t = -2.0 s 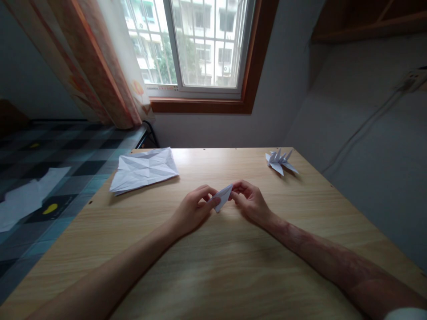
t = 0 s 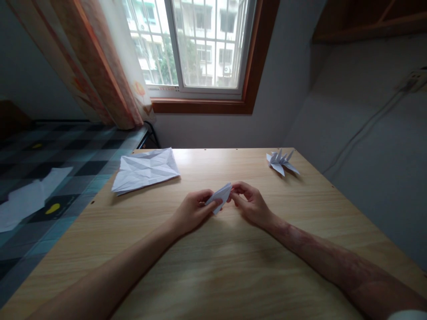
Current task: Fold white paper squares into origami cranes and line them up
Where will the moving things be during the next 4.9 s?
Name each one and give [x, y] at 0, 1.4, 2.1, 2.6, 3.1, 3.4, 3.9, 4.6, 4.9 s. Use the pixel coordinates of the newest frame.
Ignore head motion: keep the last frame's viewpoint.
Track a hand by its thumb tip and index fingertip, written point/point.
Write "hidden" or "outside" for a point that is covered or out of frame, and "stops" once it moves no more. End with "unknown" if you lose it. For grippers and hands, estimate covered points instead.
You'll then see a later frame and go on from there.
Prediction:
white origami crane: [221, 197] [225, 194] [225, 198] [226, 201] [226, 202] stops
right hand: [229, 193]/[227, 194] [229, 202]/[231, 203] [232, 194]/[231, 192] [232, 191]/[232, 183] [228, 195]/[230, 196] [227, 197]/[229, 196] [225, 202]/[228, 202] [226, 203]/[228, 201] [227, 201]/[230, 200]

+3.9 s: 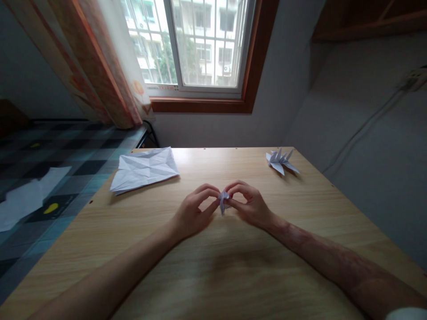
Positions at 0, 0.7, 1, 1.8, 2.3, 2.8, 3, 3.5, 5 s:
left hand: [221, 202]/[224, 202] [223, 205]/[223, 201] [224, 206]/[222, 201] [222, 204]/[225, 200] [221, 204]/[229, 187] [222, 203]/[225, 187] [225, 208]/[226, 188] [222, 202]/[222, 200] [221, 201]/[216, 194]
right hand: [225, 201]/[227, 202] [225, 202]/[228, 200] [227, 200]/[230, 199] [227, 197]/[232, 194] [226, 196]/[231, 195] [228, 194]/[229, 189] [230, 192]/[230, 192] [224, 217]/[221, 220] [230, 196]/[230, 183]

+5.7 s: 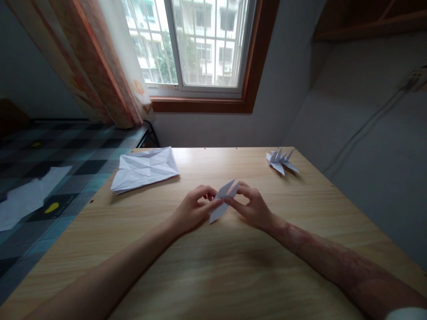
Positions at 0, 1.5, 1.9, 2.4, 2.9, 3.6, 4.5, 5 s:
left hand: [223, 201]/[220, 203] [221, 199]/[218, 208] [221, 201]/[218, 209] [221, 197]/[215, 207] [222, 202]/[218, 209] [223, 207]/[224, 204] [217, 192]/[216, 205] [220, 194]/[217, 201]
right hand: [226, 200]/[226, 200] [236, 189]/[237, 185] [235, 191]/[235, 190] [234, 190]/[236, 191] [236, 189]/[236, 187] [222, 202]/[226, 196] [223, 205]/[224, 202] [225, 200]/[225, 200]

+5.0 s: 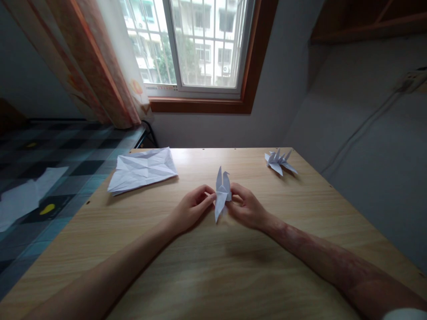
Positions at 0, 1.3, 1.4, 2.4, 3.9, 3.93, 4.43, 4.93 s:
white origami crane: [222, 194] [221, 187] [220, 187] [239, 172] [262, 159] stops
creased white paper square: [143, 169] [143, 169] [143, 169] [143, 169] [143, 169] [143, 169] [143, 169] [166, 173]
left hand: [217, 195]/[215, 202] [210, 191]/[209, 194] [209, 190]/[208, 193] [207, 195]/[208, 193] [208, 196]/[209, 196] [208, 196]/[209, 196] [200, 193]/[201, 184] unknown
right hand: [223, 201]/[223, 201] [233, 188]/[229, 188] [232, 188]/[229, 189] [247, 180]/[244, 182] [247, 184]/[239, 172] [243, 188]/[235, 174] [228, 206]/[220, 185] [228, 206]/[220, 186]

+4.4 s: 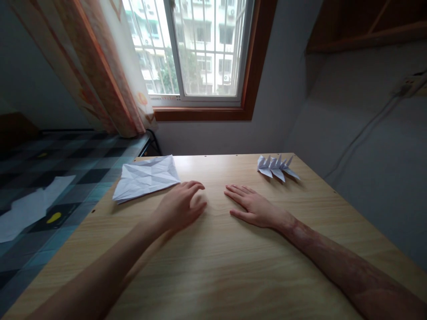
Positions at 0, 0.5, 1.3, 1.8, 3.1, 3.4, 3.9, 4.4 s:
creased white paper square: [147, 177] [169, 181] [212, 190] [230, 202] [218, 195] stops
right hand: [231, 213]/[223, 192] [231, 213]/[222, 192] [245, 183]/[240, 176] [247, 196]/[236, 191] [238, 199]/[235, 195] [238, 198]/[240, 173] [237, 198]/[233, 184] [231, 210]/[223, 190]

